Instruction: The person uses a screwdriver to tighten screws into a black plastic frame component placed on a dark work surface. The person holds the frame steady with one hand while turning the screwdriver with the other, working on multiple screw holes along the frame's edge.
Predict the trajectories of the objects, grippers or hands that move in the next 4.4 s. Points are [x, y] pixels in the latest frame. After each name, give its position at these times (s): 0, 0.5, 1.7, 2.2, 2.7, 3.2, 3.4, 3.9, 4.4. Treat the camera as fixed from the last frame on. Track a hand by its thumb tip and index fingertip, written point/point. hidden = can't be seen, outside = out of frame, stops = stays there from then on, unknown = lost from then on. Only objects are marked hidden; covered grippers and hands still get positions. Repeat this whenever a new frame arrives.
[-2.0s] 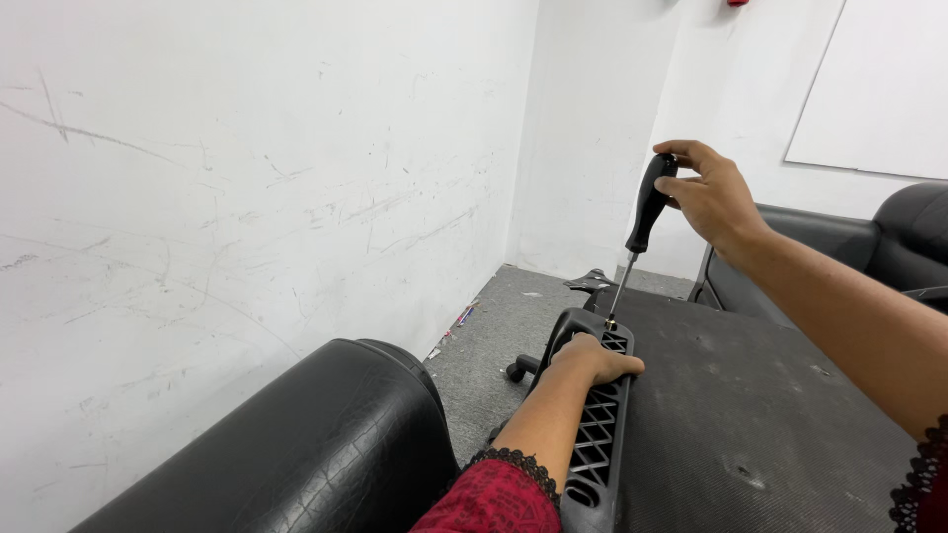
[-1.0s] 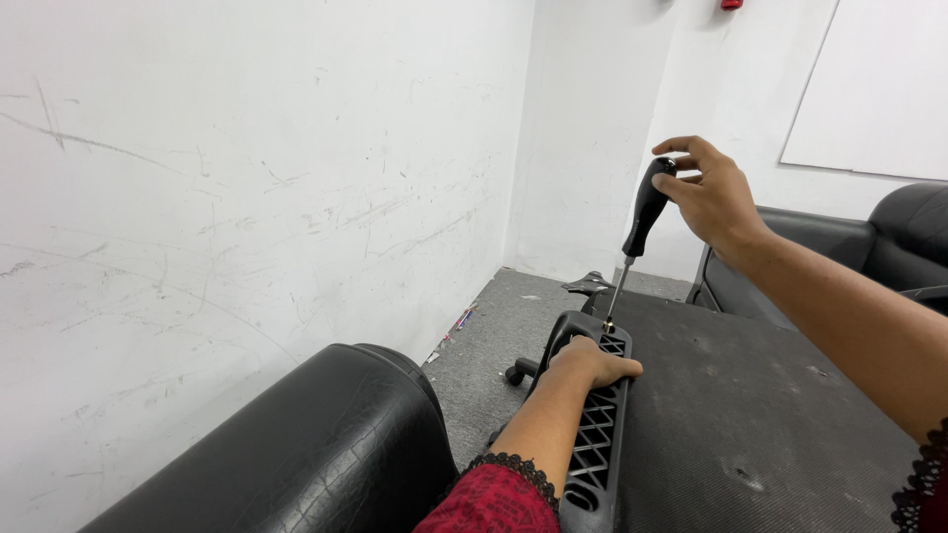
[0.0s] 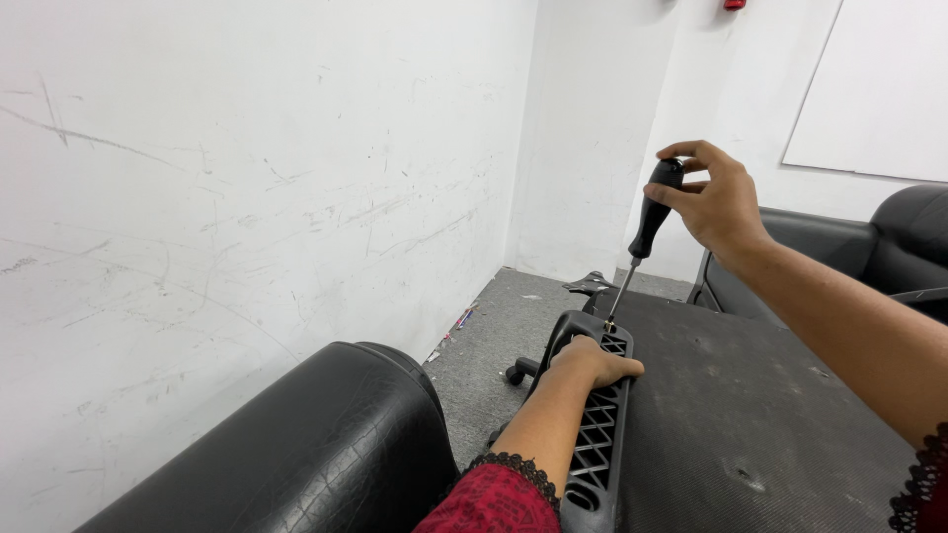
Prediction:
right hand: [653, 196]/[663, 165] [639, 194]/[657, 165] [656, 186]/[657, 165] [644, 191]/[647, 156] [644, 187]/[660, 172] [667, 182]/[652, 170] [651, 194]/[655, 178] [637, 210]/[653, 168] [632, 206]/[641, 162]

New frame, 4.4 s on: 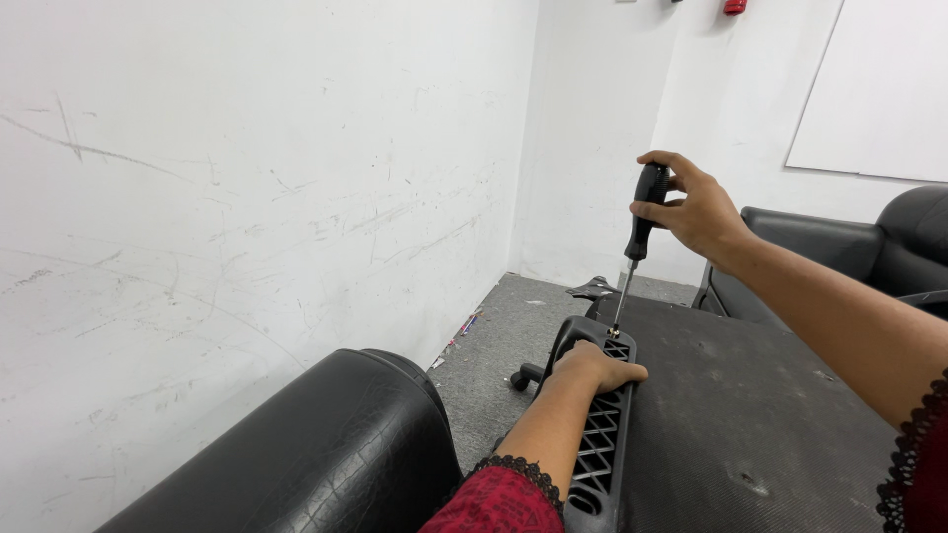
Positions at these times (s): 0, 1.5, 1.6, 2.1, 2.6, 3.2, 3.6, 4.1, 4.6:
black-handled screwdriver: [637, 244] [641, 243] [640, 242] [703, 271] [727, 308] [733, 354] [734, 357] [730, 387] [797, 427]
small brass screw: [613, 332] [613, 329] [612, 326] [614, 331] hidden hidden hidden [737, 337] [818, 401]
left hand: [646, 377]/[583, 353] [645, 374]/[604, 365] [643, 372]/[602, 364] [637, 374]/[595, 315] [631, 368]/[613, 330] [632, 367]/[611, 346] [607, 322]/[615, 321] [736, 341]/[741, 336] [822, 407]/[825, 392]
right hand: [635, 210]/[643, 166] [634, 229]/[656, 163] [640, 228]/[658, 161] [722, 256]/[772, 214] [755, 304]/[815, 291] [765, 354]/[820, 348] [769, 356]/[821, 350] [769, 407]/[814, 386] [805, 417]/[795, 404]

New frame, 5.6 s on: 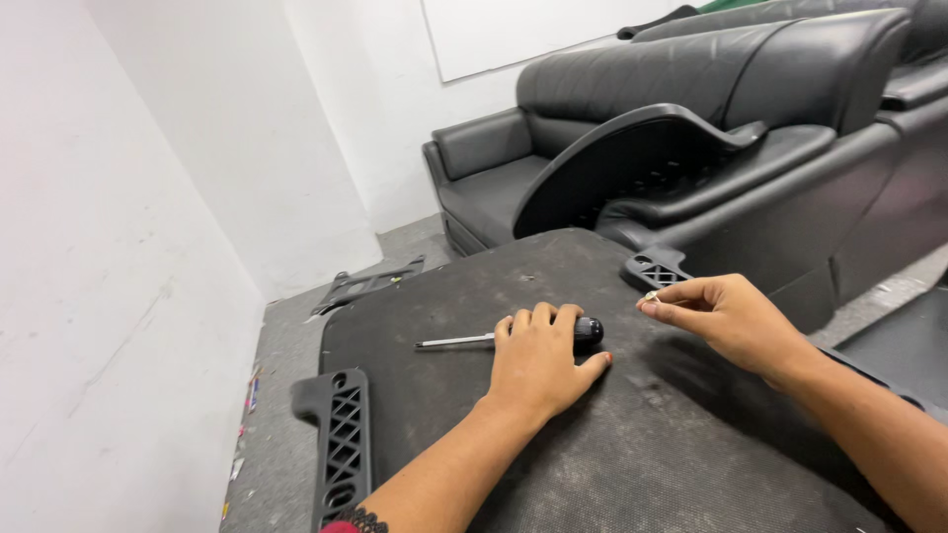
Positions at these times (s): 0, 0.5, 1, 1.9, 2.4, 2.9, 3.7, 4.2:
black-handled screwdriver: [507, 336] [507, 336] [507, 336] [507, 336] [507, 336] [507, 336] [507, 336] [554, 332]
small brass screw: [650, 298] [772, 291] [771, 313] [851, 340] outside hidden hidden hidden
left hand: [605, 360]/[574, 313] [649, 373]/[603, 302] [661, 375]/[618, 309] [650, 369]/[619, 318] [648, 370]/[617, 321] [646, 368]/[616, 321] [634, 365]/[603, 311] [583, 363]/[546, 319]
right hand: [644, 307]/[645, 309] [764, 296]/[755, 300] [767, 320]/[755, 333] [848, 350]/[841, 354] outside outside [670, 290]/[665, 276] [581, 358]/[579, 317]

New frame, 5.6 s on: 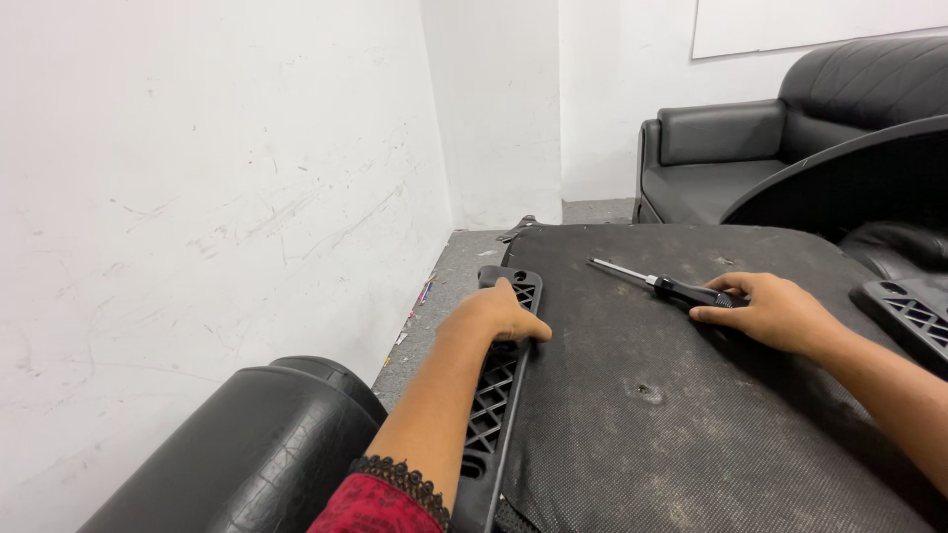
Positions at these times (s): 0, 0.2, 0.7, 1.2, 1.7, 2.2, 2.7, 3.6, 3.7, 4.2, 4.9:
black-handled screwdriver: [671, 287] [668, 286] [667, 285] [667, 282] [750, 240] [793, 240] [791, 231] [689, 222] [682, 226] [693, 234] [650, 229]
black plastic armrest frame: [495, 378] [459, 374] [435, 320] [446, 191] [545, 191] [656, 293] [658, 326] [655, 327] [650, 323] [646, 278] [632, 277]
left hand: [540, 340]/[499, 296] [513, 328]/[489, 296] [465, 267]/[413, 215] [463, 111]/[368, 20] [540, 75]/[435, 32] [609, 171]/[576, 152] [570, 228]/[555, 226] [601, 321]/[537, 279] [597, 313]/[539, 272] [574, 277]/[561, 242] [574, 278]/[560, 269]
right hand: [694, 317]/[711, 295] [694, 317]/[709, 295] [693, 316]/[709, 296] [694, 304]/[708, 294] [763, 257]/[764, 270] [799, 259]/[826, 253] [803, 253]/[836, 237] [711, 199]/[723, 186] [706, 191]/[717, 184] [707, 174]/[714, 181] [634, 214]/[675, 145]

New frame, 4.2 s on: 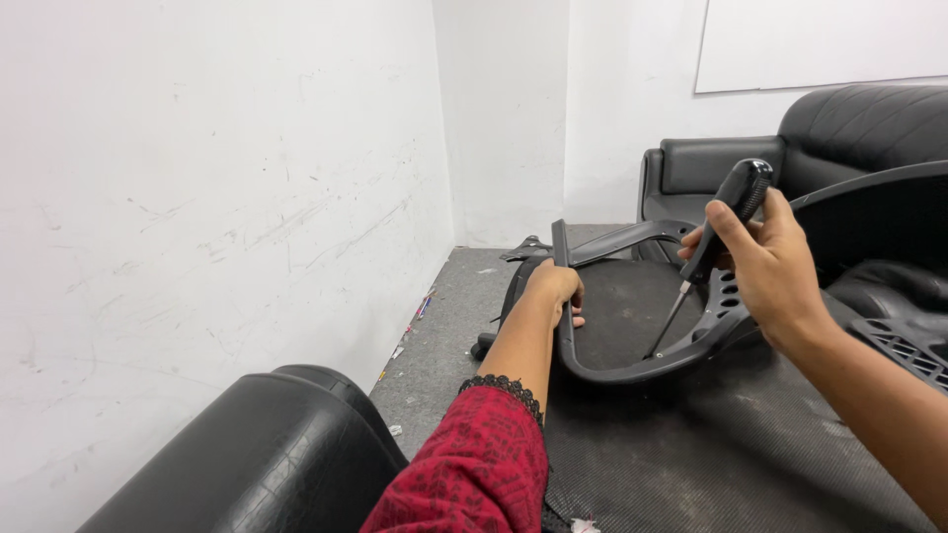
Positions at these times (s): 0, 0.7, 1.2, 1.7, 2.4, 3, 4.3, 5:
black-handled screwdriver: [701, 262] [659, 255] [631, 254] [617, 257] [613, 259] [608, 258] [623, 263] [622, 263]
left hand: [579, 298]/[568, 263] [580, 300]/[566, 289] [581, 304]/[561, 278] [585, 304]/[570, 274] [583, 300]/[566, 272] stops
right hand: [717, 204]/[723, 212] [644, 240]/[686, 175] [622, 242]/[680, 133] [608, 249]/[655, 131] [594, 253]/[642, 130] [590, 266]/[628, 127] [600, 268]/[649, 132] [606, 268]/[638, 129]

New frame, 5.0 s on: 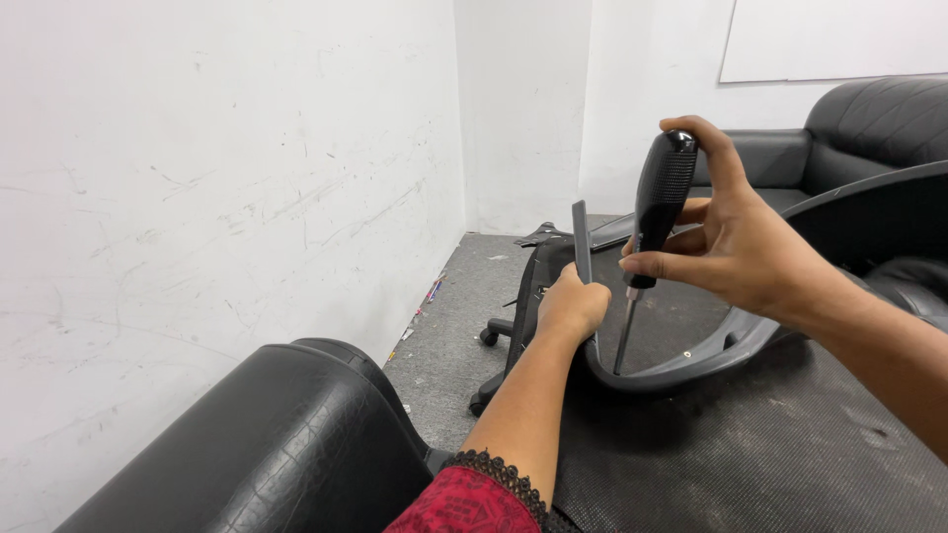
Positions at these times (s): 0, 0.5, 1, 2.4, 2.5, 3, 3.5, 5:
black-handled screwdriver: [647, 258] [633, 256] [624, 258] [627, 259] [630, 257] [630, 251] [709, 203] [722, 244]
black plastic armrest frame: [667, 305] [666, 304] [667, 305] [668, 305] [667, 303] [671, 302] [686, 300] [693, 326]
left hand: [599, 296]/[579, 265] [601, 293]/[581, 264] [599, 297]/[580, 268] [598, 297]/[582, 270] [596, 298]/[580, 273] [601, 324]/[583, 298] [579, 320]/[581, 287] [638, 324]/[643, 320]
right hand: [631, 262]/[671, 118] [620, 268]/[641, 106] [619, 243]/[632, 123] [607, 252]/[625, 129] [606, 249]/[627, 129] [610, 240]/[627, 118] [715, 187]/[766, 70] [696, 239]/[745, 104]

